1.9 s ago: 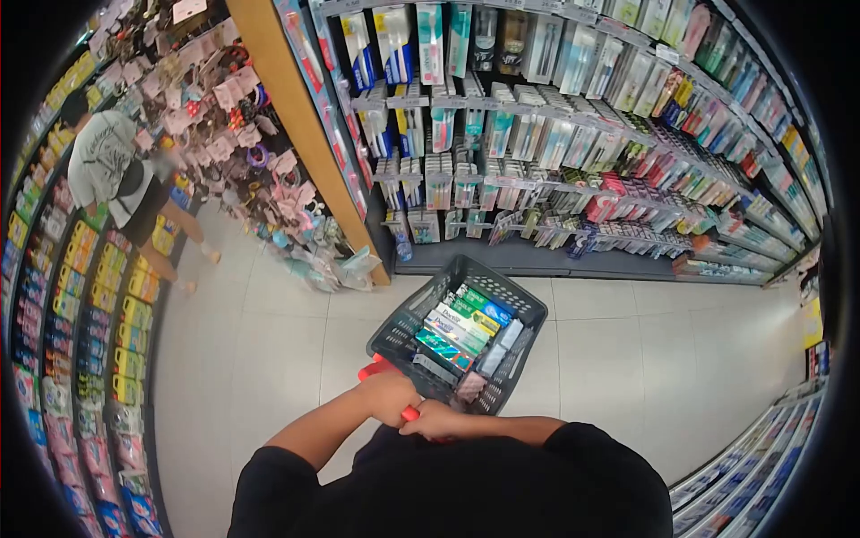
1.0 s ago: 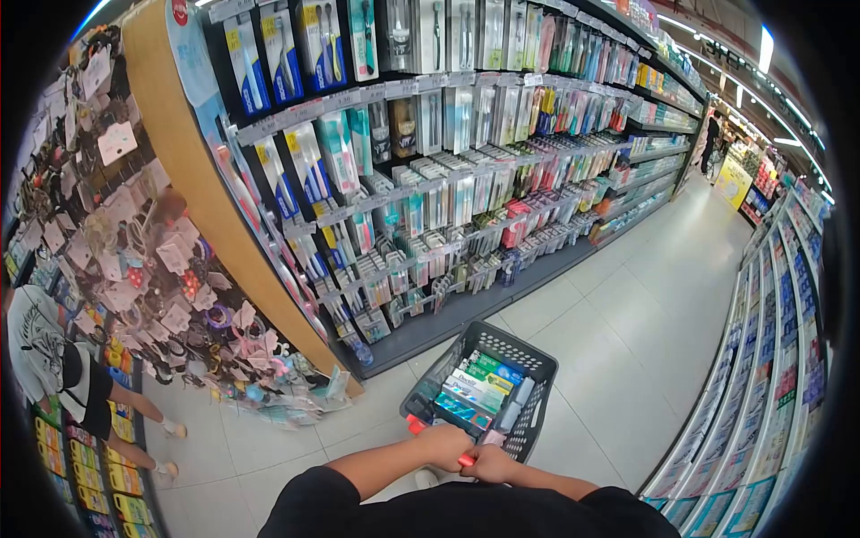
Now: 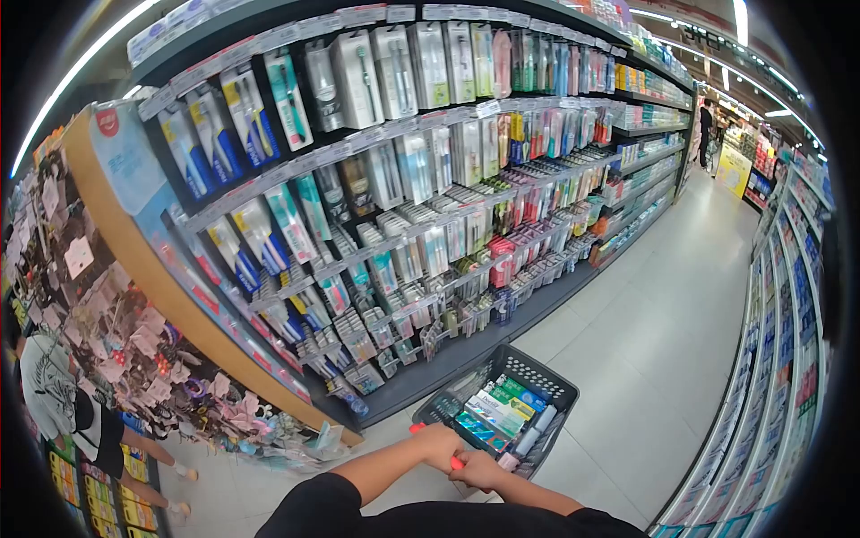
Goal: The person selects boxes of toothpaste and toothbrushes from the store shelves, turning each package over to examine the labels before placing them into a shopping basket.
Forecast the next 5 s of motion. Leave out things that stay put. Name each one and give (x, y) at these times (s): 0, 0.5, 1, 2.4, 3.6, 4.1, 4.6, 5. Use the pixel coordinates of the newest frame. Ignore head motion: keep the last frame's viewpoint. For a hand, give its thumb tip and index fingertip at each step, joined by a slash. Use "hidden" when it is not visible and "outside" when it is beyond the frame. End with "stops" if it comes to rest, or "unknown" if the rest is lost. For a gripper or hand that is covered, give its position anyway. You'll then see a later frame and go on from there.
black wheeled shopping basket with red handle: (500, 412) (544, 380) (569, 336) (640, 249) (647, 200) (660, 193) stops
left hand: (450, 470)/(450, 458) (483, 427)/(485, 414) (531, 382)/(532, 372) (636, 272)/(636, 269) (656, 217)/(656, 216) (660, 205)/(660, 204) (658, 186)/(657, 182) (607, 133)/(598, 130)
right hand: (449, 477)/(456, 472) (482, 432)/(486, 429) (532, 385)/(533, 385) (637, 278)/(637, 276) (657, 219)/(657, 220) (662, 206)/(662, 206) stops

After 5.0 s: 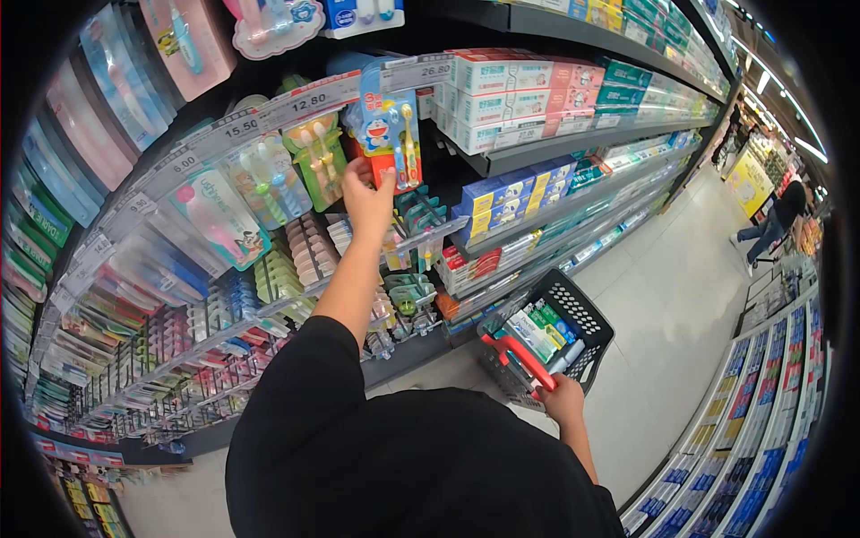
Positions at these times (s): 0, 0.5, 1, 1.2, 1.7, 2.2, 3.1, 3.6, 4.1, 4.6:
black wheeled shopping basket with red handle: (546, 336) (543, 334) (542, 332) (550, 331) (565, 338) (563, 336) (556, 335) (554, 337) (545, 348) (548, 355)
blue and orange Doraemon toothbrush pack: (390, 132) (393, 133) (449, 239) (501, 287) (544, 317) (537, 319) (513, 308) (503, 314) (545, 367) (553, 386)
left hand: (391, 169)/(364, 161) (393, 165)/(393, 164) (430, 272)/(438, 266) (479, 312)/(488, 308) (516, 333)/(525, 332) (514, 327)/(524, 321) (508, 333)/(494, 357) (497, 336)/(484, 363) (514, 356)/(513, 364) (526, 378)/(531, 370)
right hand: (540, 389)/(549, 384) (540, 388)/(549, 383) (540, 388)/(548, 384) (540, 391)/(549, 389) (539, 384)/(551, 386) (541, 383)/(551, 382) (541, 382)/(552, 386) (535, 386)/(547, 391) (515, 403)/(517, 408) (580, 404)/(584, 393)

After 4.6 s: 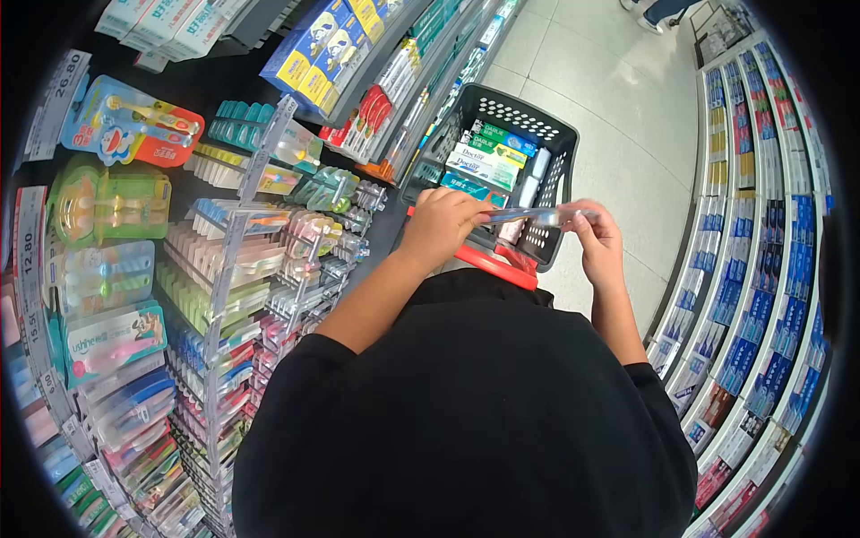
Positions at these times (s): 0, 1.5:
black wheeled shopping basket with red handle: (494, 178) (462, 152)
blue and orange Doraemon toothbrush pack: (524, 215) (452, 220)
left hand: (485, 221)/(485, 206) (472, 235)/(472, 223)
right hand: (573, 218)/(570, 199) (468, 262)/(481, 263)

